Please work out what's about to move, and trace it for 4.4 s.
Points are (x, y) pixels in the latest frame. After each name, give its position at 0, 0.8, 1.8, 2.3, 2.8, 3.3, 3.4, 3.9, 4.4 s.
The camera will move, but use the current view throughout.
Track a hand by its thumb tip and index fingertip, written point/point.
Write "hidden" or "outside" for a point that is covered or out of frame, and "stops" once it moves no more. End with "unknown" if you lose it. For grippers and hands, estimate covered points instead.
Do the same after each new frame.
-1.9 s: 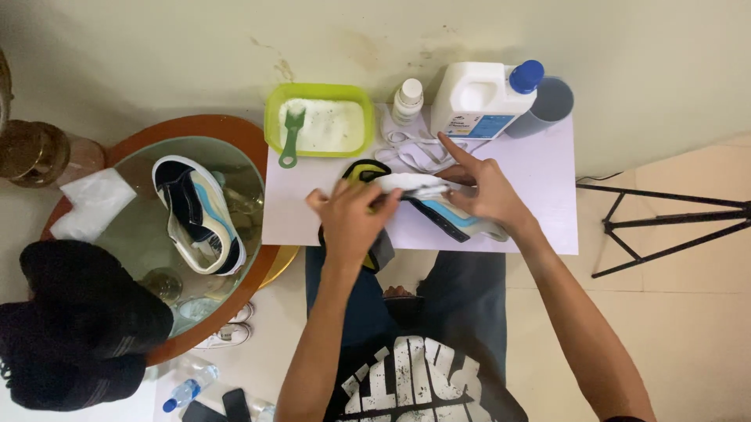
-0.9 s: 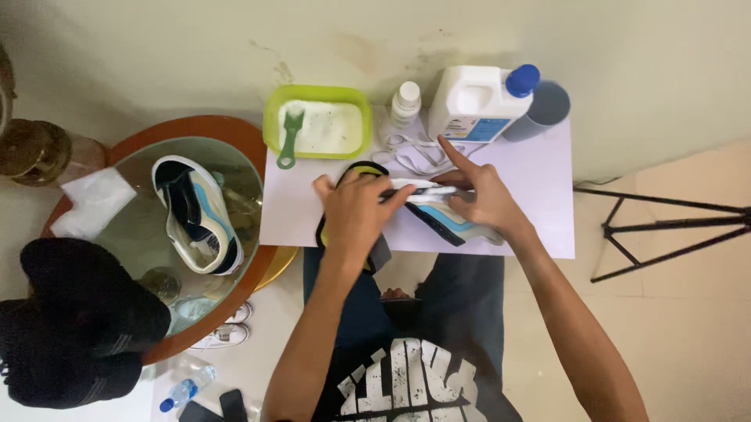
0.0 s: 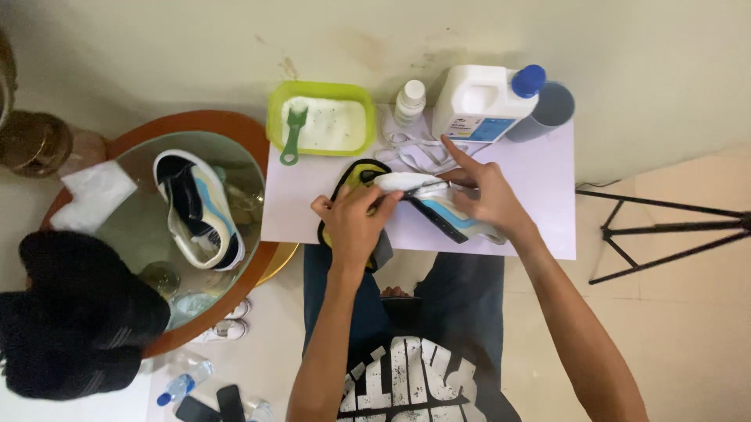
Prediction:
black toothbrush: (405, 193) (387, 194) (405, 195) (392, 193) (366, 190) (328, 136) (333, 135) (339, 141) (339, 141)
left hand: (400, 195)/(382, 204) (385, 192)/(359, 209) (405, 193)/(380, 204) (379, 191)/(367, 212) (354, 188)/(347, 213) (317, 159)/(318, 142) (326, 157)/(327, 139) (351, 180)/(336, 179) (347, 213)/(335, 190)

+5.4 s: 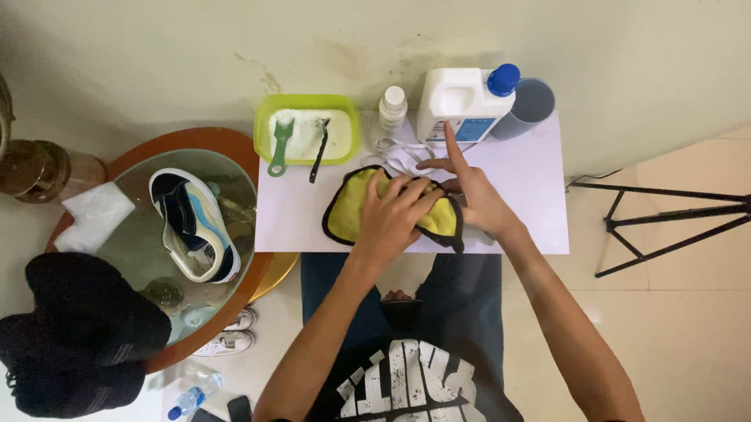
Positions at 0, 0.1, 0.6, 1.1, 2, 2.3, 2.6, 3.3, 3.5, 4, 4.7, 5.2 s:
black, cream and blue sneaker with brown sole: (452, 219) (456, 220) (458, 221) (430, 211) (451, 223) (449, 222) (449, 223) (435, 212) (432, 212) (433, 212) (439, 224) (434, 224)
yellow and gray microfiber cloth: (387, 207) (387, 208) (385, 204) (369, 179) (383, 209) (379, 207) (381, 207) (376, 209) (378, 213) (370, 211) (385, 211) (378, 213)
left hand: (418, 225)/(438, 191) (412, 221)/(434, 193) (427, 182)/(427, 183) (352, 150)/(353, 145) (431, 224)/(444, 215) (436, 215)/(448, 212) (433, 221)/(444, 217) (396, 220)/(401, 213) (386, 229)/(378, 207) (389, 219)/(392, 215) (428, 192)/(441, 184) (419, 192)/(431, 177)
right hand: (431, 208)/(445, 122) (433, 203)/(443, 126) (445, 200)/(447, 125) (450, 204)/(445, 125) (451, 198)/(445, 117) (452, 195)/(447, 118) (451, 195)/(446, 118) (450, 198)/(429, 157) (450, 197)/(428, 157) (448, 197)/(429, 155) (451, 200)/(434, 144) (452, 189)/(433, 149)

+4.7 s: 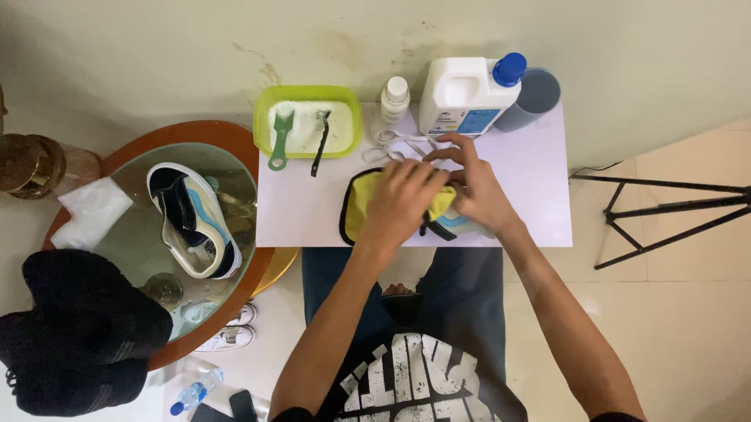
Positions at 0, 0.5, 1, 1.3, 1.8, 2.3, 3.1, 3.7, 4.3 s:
black, cream and blue sneaker with brown sole: (444, 218) (438, 217) (431, 211) (431, 211) (430, 209) (433, 208) (430, 210) (430, 203) (426, 180)
yellow and gray microfiber cloth: (388, 204) (381, 207) (365, 206) (361, 209) (352, 211) (338, 213) (330, 206) (337, 203) (336, 203)
left hand: (432, 185)/(445, 177) (422, 185)/(436, 170) (363, 184)/(354, 168) (355, 186)/(348, 170) (343, 207)/(343, 177) (354, 206)/(321, 174) (398, 246)/(359, 182) (383, 227)/(373, 170) (372, 222)/(371, 203)
right hand: (456, 193)/(439, 136) (456, 182)/(437, 142) (458, 182)/(440, 142) (460, 180)/(446, 141) (465, 169)/(454, 150) (485, 166)/(481, 154) (460, 238)/(492, 173) (454, 234)/(481, 185) (455, 223)/(464, 184)

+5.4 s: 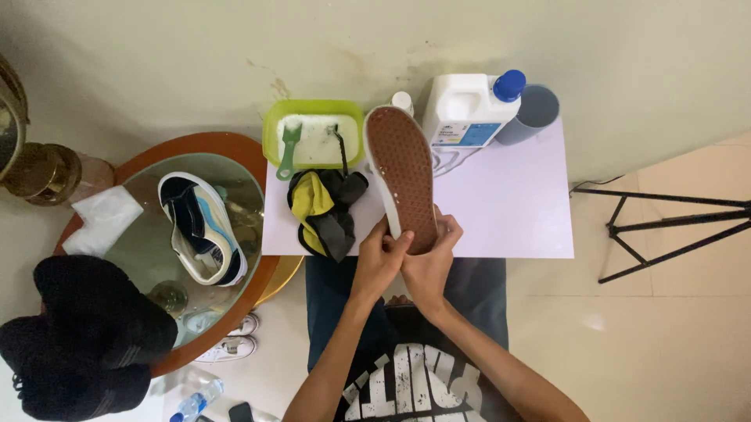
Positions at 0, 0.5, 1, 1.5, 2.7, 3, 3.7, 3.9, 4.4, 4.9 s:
black, cream and blue sneaker with brown sole: (401, 176) (403, 160) (402, 160) (401, 161) (402, 161) (401, 161) stops
black toothbrush: (341, 149) (341, 149) (337, 144) (325, 145) (333, 156) (380, 169) (381, 156) (377, 158) (373, 163) (370, 151)
left hand: (416, 229)/(395, 206) (393, 200)/(396, 199) (349, 164)/(339, 166) (322, 161)/(321, 158) (324, 194)/(322, 163) (360, 207)/(363, 182) (370, 189)/(364, 160) (371, 194)/(366, 169) (366, 198)/(361, 170) (364, 185)/(358, 159)
right hand: (394, 230)/(438, 216) (377, 231)/(422, 202) (374, 235)/(433, 166) (375, 231)/(433, 165) (383, 237)/(432, 162) (391, 238)/(432, 167) (391, 235)/(429, 165) (388, 234)/(429, 163) (393, 232)/(422, 163) (416, 209)/(417, 172)

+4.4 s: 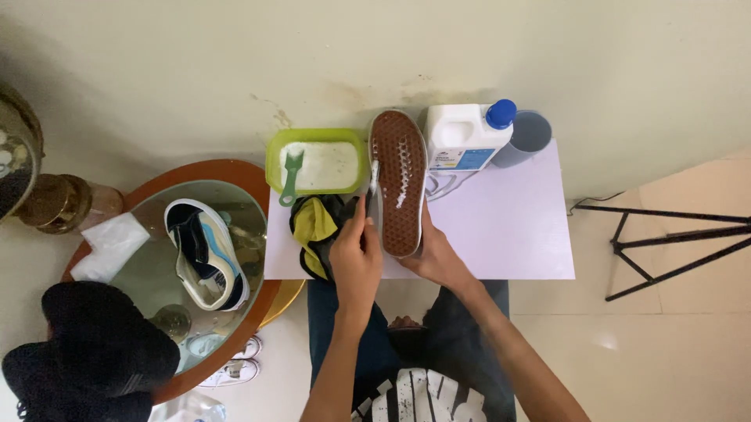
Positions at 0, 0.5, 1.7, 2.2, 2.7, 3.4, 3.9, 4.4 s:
black toothbrush: (371, 192) (368, 181) (368, 151) (368, 164) (369, 177) (369, 142) (369, 137) (368, 136)
left hand: (366, 223)/(361, 196) (363, 211)/(357, 185) (366, 177)/(360, 154) (364, 190)/(359, 166) (363, 208)/(360, 185) (366, 165)/(359, 141) stops
right hand: (393, 256)/(420, 188) (415, 233)/(416, 196) (422, 232)/(412, 203) (419, 229)/(426, 190) stops

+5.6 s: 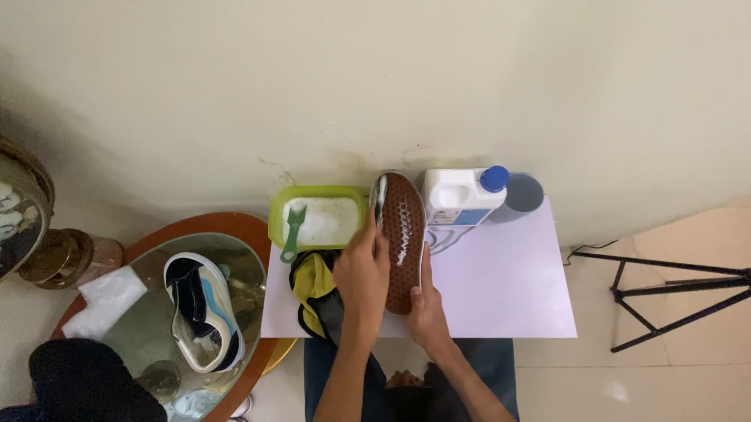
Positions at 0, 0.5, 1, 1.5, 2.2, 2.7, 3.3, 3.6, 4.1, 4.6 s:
black toothbrush: (379, 206) (382, 198) (325, 230) (323, 227) (377, 226) (380, 214) (387, 218) (386, 234) (388, 255) (394, 262)
left hand: (379, 234)/(374, 207) (381, 227)/(375, 200) (323, 242)/(320, 232) (315, 242)/(317, 237) (371, 263)/(370, 260) (376, 239)/(377, 243) (384, 241)/(386, 244) (384, 259)/(383, 261) (387, 284)/(385, 278) (392, 289)/(392, 296)

